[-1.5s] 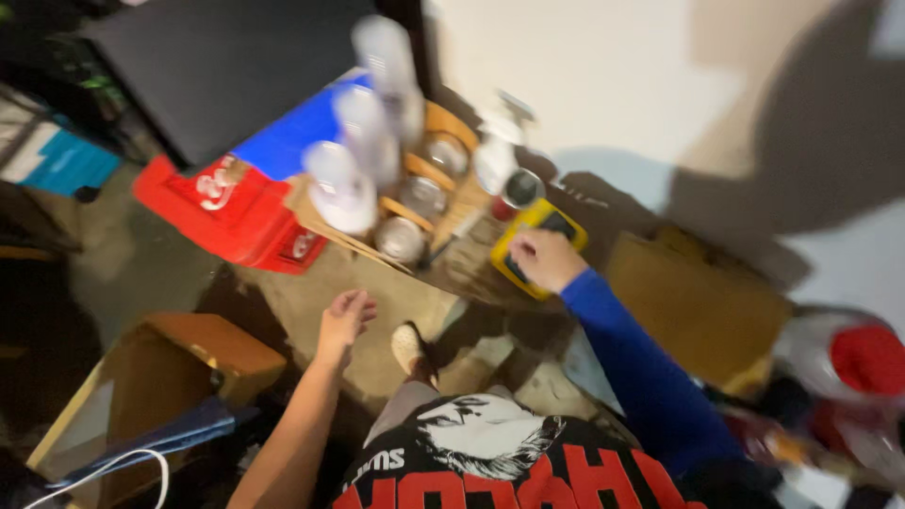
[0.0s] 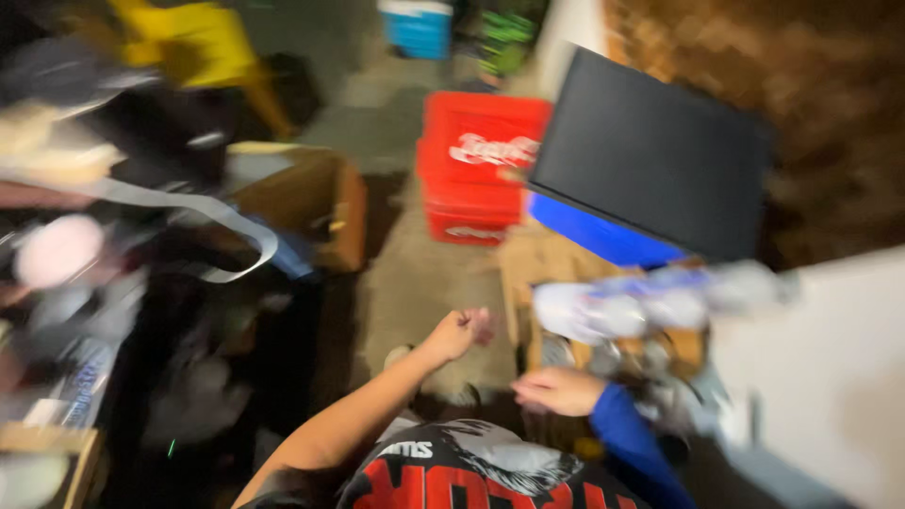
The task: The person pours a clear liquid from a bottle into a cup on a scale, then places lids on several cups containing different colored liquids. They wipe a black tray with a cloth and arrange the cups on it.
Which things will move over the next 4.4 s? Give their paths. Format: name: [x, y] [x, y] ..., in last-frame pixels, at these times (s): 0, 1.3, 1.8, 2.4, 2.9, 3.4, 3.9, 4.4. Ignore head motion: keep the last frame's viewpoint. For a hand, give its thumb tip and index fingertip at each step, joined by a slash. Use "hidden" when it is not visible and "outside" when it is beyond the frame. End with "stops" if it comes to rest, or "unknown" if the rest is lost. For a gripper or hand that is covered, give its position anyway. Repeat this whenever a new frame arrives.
lidded cup of red drink: hidden outside outside [519, 100] [625, 92] [646, 75] [655, 61] hidden
lidded cup of pale drink: hidden [12, 477] [19, 411] [620, 133] [679, 128] [681, 102] [693, 100] hidden
left hand: [487, 313]/[496, 319] outside outside [513, 151]/[494, 45] [627, 122]/[625, 52] [649, 105]/[650, 31] [653, 89]/[653, 2] [185, 306]/[182, 299]
right hand: [524, 381]/[525, 392] [42, 504]/outside [45, 438]/outside [606, 162]/[646, 84] [670, 141]/[710, 93] [673, 118]/[712, 60] [667, 85]/[713, 22] [200, 313]/[151, 256]

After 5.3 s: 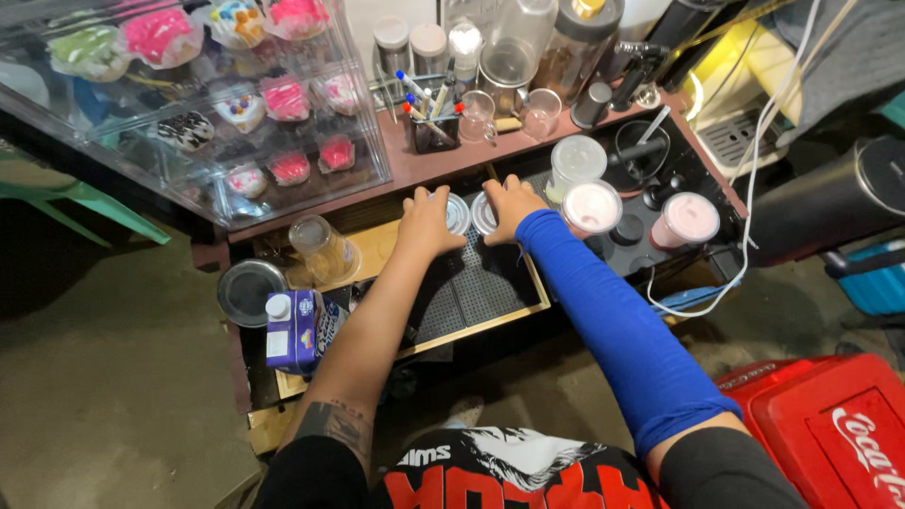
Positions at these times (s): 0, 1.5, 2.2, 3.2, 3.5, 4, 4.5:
lidded cup of red drink: [451, 216] outside outside stops
lidded cup of dark red drink: [488, 213] outside outside stops
lidded cup of pink milky drink: [686, 222] [686, 222] [686, 222] [676, 211] [675, 208] outside outside
lidded cup of pink milky drink: [590, 209] hidden hidden [602, 202] [605, 203] outside outside
left hand: [458, 244]/[444, 188] outside outside [601, 241]/[596, 171] [602, 235]/[603, 175] outside outside
right hand: [488, 244]/[487, 187] outside outside [650, 219]/[705, 194] [653, 222]/[706, 193] outside outside

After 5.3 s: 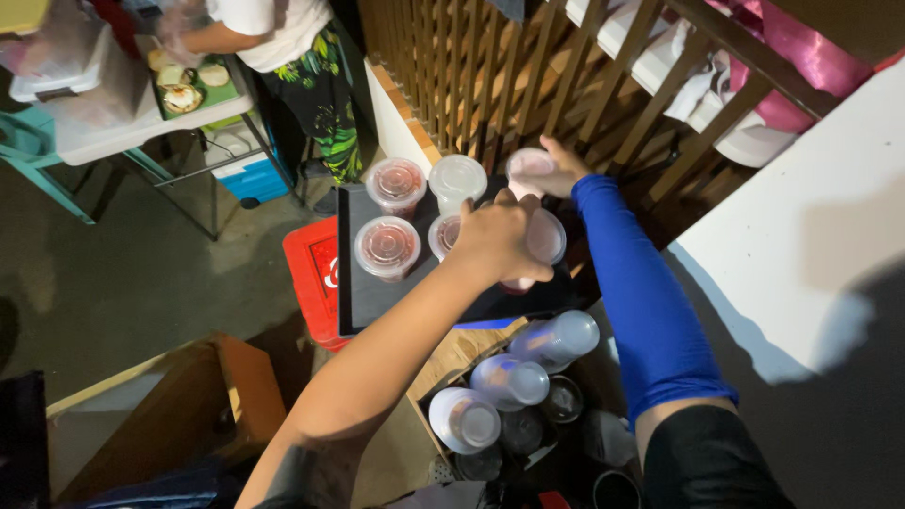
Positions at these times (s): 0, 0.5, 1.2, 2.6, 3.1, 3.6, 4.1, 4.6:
lidded cup of red drink: [386, 247] [386, 247] [387, 246] [393, 246] [421, 237] [410, 245] stops
lidded cup of dark red drink: [450, 238] [450, 238] [450, 238] [453, 240] [470, 238] stops
lidded cup of pink milky drink: [536, 243] [562, 225] [539, 219] [556, 214] stops
left hand: [541, 279]/[528, 206] [570, 264]/[541, 195] [403, 275]/[360, 218] [400, 278]/[370, 206] [429, 275]/[400, 209] [395, 312]/[334, 229] outside outside
right hand: [521, 177]/[545, 136] [566, 214]/[569, 199] [529, 240]/[547, 184] [443, 254]/[456, 206] [468, 262]/[469, 211] [422, 264]/[422, 212] outside outside

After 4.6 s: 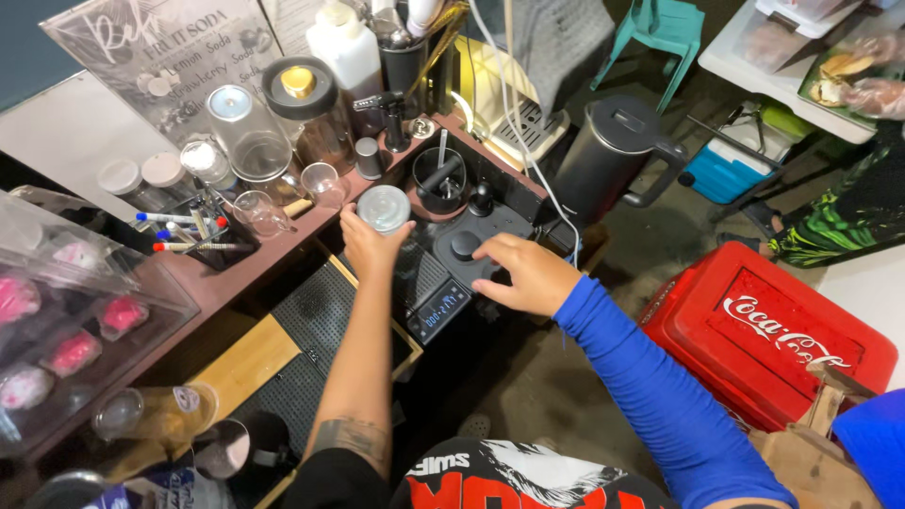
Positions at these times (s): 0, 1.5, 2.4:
lidded cup of pale drink: [383, 212] outside outside
left hand: [411, 225]/[353, 207] outside [897, 403]/[891, 384]
right hand: [479, 288]/[482, 258] [876, 416]/outside outside

